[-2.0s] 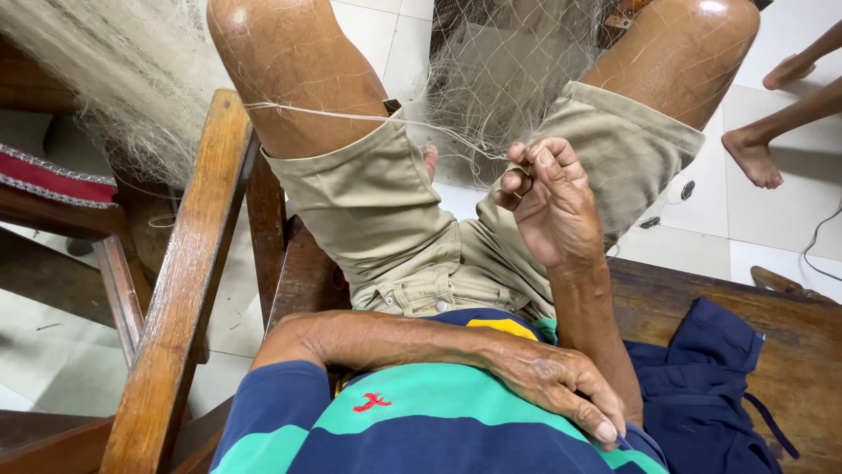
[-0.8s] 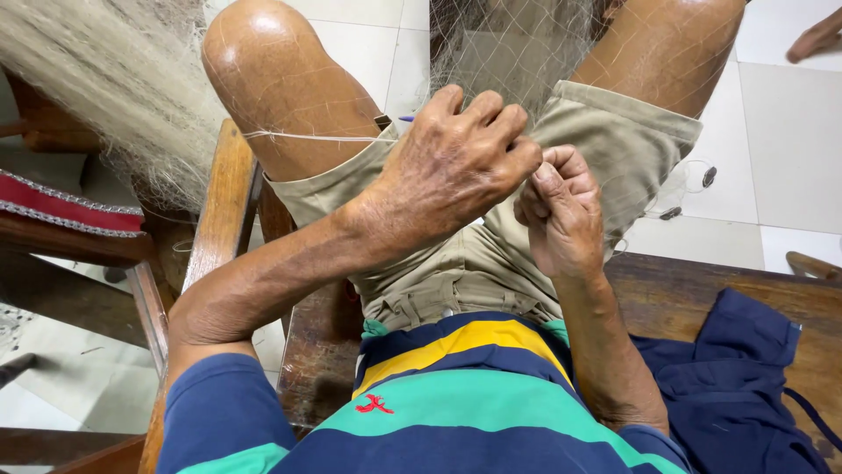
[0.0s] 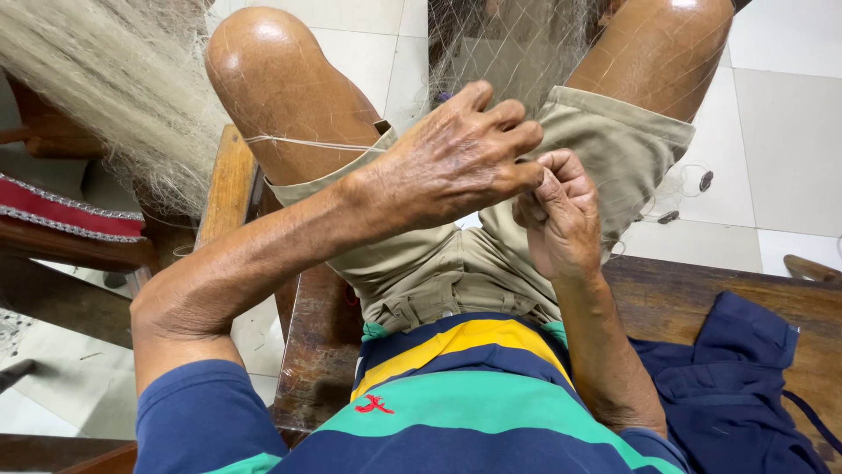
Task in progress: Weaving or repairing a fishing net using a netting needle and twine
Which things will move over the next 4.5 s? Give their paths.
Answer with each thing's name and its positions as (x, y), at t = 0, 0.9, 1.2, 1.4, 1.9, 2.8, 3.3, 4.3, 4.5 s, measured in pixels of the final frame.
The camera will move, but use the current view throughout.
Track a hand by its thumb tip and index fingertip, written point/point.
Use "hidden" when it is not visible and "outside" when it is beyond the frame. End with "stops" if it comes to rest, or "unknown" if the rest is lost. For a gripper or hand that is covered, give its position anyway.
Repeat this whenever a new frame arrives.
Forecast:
dark blue netting needle: (445, 97) (556, 287) hidden hidden hidden (478, 181) (489, 184) (471, 189) (479, 194)
translucent fishing net with white edge cord: (507, 55) (492, 90) (492, 92) (488, 92) stops
left hand: (524, 159)/(521, 166) (567, 308)/(582, 309) (605, 412)/(611, 405) (590, 438)/(618, 434) (612, 422)/(624, 431) (506, 185)/(504, 175) (524, 187)/(522, 193) (511, 187)/(511, 191) (510, 188)/(512, 193)
right hand: (541, 172)/(539, 177) (510, 175)/(510, 171) (522, 176)/(522, 176) (523, 178)/(523, 181) (523, 159)/(523, 160) (530, 174)/(527, 177) (541, 178)/(537, 180) (528, 183)/(523, 184) (530, 183)/(525, 184)

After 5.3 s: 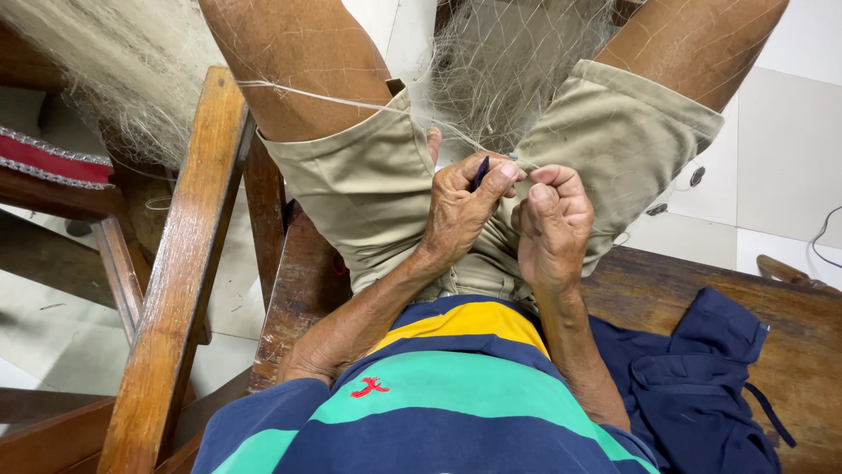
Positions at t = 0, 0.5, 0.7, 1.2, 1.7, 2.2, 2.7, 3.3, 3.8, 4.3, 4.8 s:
dark blue netting needle: (479, 175) (477, 176) (477, 175) (470, 173) (467, 174) (455, 169) (473, 178) (475, 174) (470, 171) (464, 172) (462, 175)
left hand: (516, 169)/(520, 177) (508, 167)/(514, 176) (508, 167)/(515, 178) (504, 163)/(511, 174) (499, 159)/(506, 167) (490, 164)/(498, 161) (509, 173)/(506, 170) (513, 171)/(512, 171) (513, 164)/(515, 169) (506, 166)/(510, 174) (503, 173)/(507, 176)
right hand: (538, 186)/(538, 175) (531, 189)/(529, 190) (532, 190)/(531, 190) (531, 188)/(529, 189) (532, 188)/(530, 190) (527, 191)/(524, 190) (526, 188)/(524, 188) (527, 185)/(526, 186) (527, 190)/(515, 191) (523, 186)/(506, 190) (509, 184)/(512, 180)

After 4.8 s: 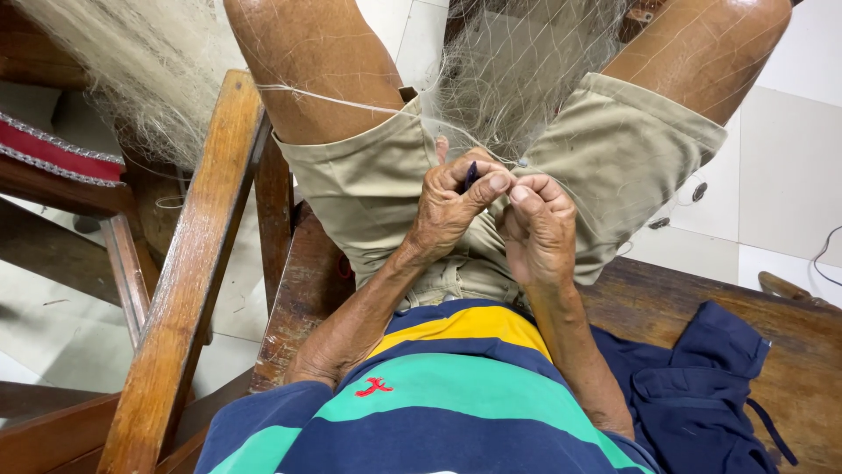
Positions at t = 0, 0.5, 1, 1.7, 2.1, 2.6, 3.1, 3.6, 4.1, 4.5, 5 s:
dark blue netting needle: (470, 179) (480, 174) (483, 188) (449, 190) (471, 180) (484, 178) (486, 179) (463, 201) (448, 164) (440, 180) (451, 208)
translucent fishing net with white edge cord: (516, 76) (515, 75) (512, 72) (515, 76) (518, 76) (519, 74) (520, 75) (518, 78) (513, 75) (499, 81) (498, 88)
left hand: (510, 177)/(514, 180) (502, 162)/(505, 183) (505, 155)/(504, 183) (475, 160)/(483, 168) (506, 164)/(508, 158) (521, 173)/(517, 184) (522, 176)/(522, 179) (504, 200)/(505, 198) (496, 158)/(496, 154) (482, 175)/(486, 167) (493, 198)/(494, 182)
right hand: (515, 190)/(517, 186) (508, 195)/(511, 192) (513, 195)/(515, 193) (515, 198)/(516, 187) (518, 203)/(501, 206) (510, 212)/(494, 220) (502, 213)/(487, 219) (474, 239)/(468, 247) (534, 174)/(519, 146) (546, 178)/(524, 183) (564, 184)/(542, 183)

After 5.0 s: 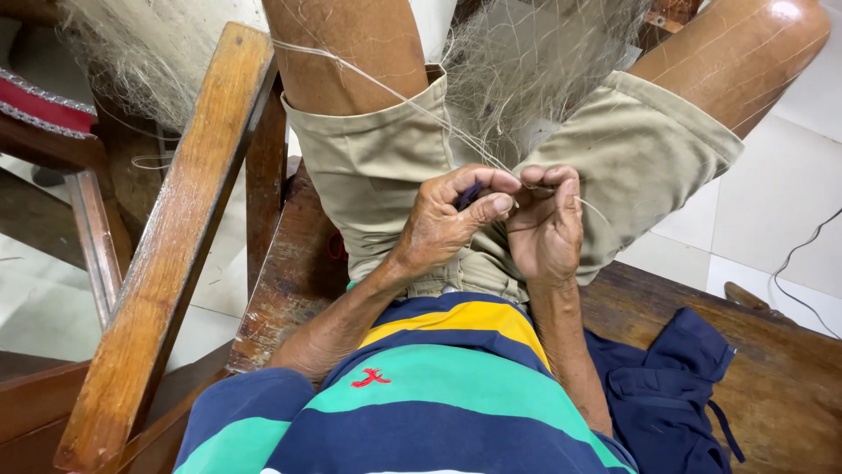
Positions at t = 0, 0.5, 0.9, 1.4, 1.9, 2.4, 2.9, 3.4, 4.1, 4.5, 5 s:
dark blue netting needle: (467, 198) (463, 170) (470, 164) (477, 52) (468, 46) (484, 176) (479, 179) (473, 195) (451, 216) (441, 208) (442, 206)
translucent fishing net with white edge cord: (526, 76) (531, 74) (532, 72) (555, 52) (620, 21) (591, 57) (589, 74) (585, 79) (576, 83) stops
left hand: (513, 191)/(514, 175) (508, 171)/(496, 138) (521, 163)/(517, 153) outside outside (528, 149)/(537, 141) (518, 154)/(527, 144) (517, 174)/(521, 159) (495, 209)/(478, 175) (483, 189)/(479, 172) (483, 182)/(485, 177)
right hand: (578, 183)/(555, 180) (598, 191)/(574, 176) (616, 196)/(584, 183) outside outside (754, 181)/(719, 179) (647, 296)/(600, 288) (569, 192)/(550, 181) (585, 206)/(560, 183) (587, 206)/(570, 180) (587, 199)/(572, 173)

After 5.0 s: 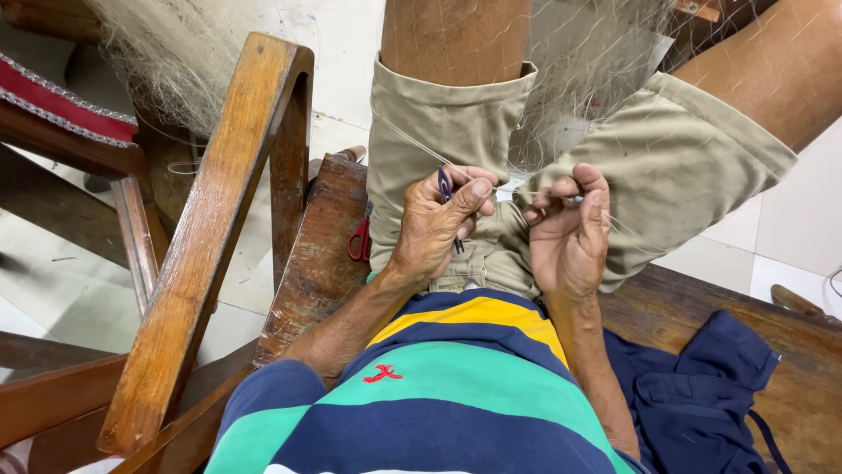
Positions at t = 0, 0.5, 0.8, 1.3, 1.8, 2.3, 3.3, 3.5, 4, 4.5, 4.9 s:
right hand: (598, 196)/(583, 169) (541, 197)/(511, 179) (520, 191)/(510, 185) (532, 192)/(519, 192) (551, 192)/(530, 179) (523, 203)/(524, 199) (500, 214)/(507, 211) (497, 218)/(504, 219) (495, 234)/(502, 235) (482, 233)/(493, 237) (500, 218)/(513, 200)

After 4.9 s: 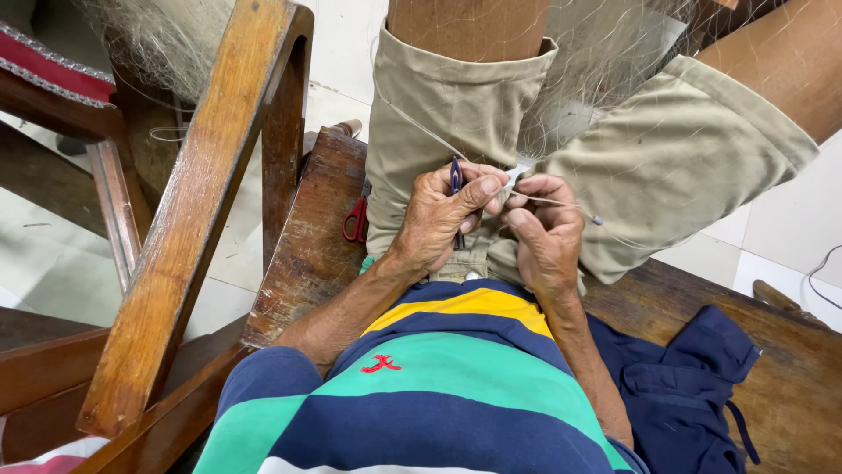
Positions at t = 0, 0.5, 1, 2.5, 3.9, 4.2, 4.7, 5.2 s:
dark blue netting needle: (457, 196) (458, 191) (456, 190) (464, 188) (513, 220) (520, 217) stops
translucent fishing net with white edge cord: (599, 59) (600, 62) (604, 61) (601, 70) (591, 76) stops
left hand: (497, 176)/(501, 174) (502, 183)/(501, 180) (505, 182)/(502, 170) (504, 169)/(507, 167) (560, 222)/(567, 209) (571, 215)/(575, 199) (562, 210)/(561, 194) (575, 207)/(575, 190)
right hand: (509, 208)/(523, 190) (511, 191)/(506, 178) (515, 191)/(515, 189) (626, 194)/(601, 200) (634, 203)/(608, 175) (639, 208)/(620, 174) (626, 210)/(610, 178) (623, 213)/(619, 176)

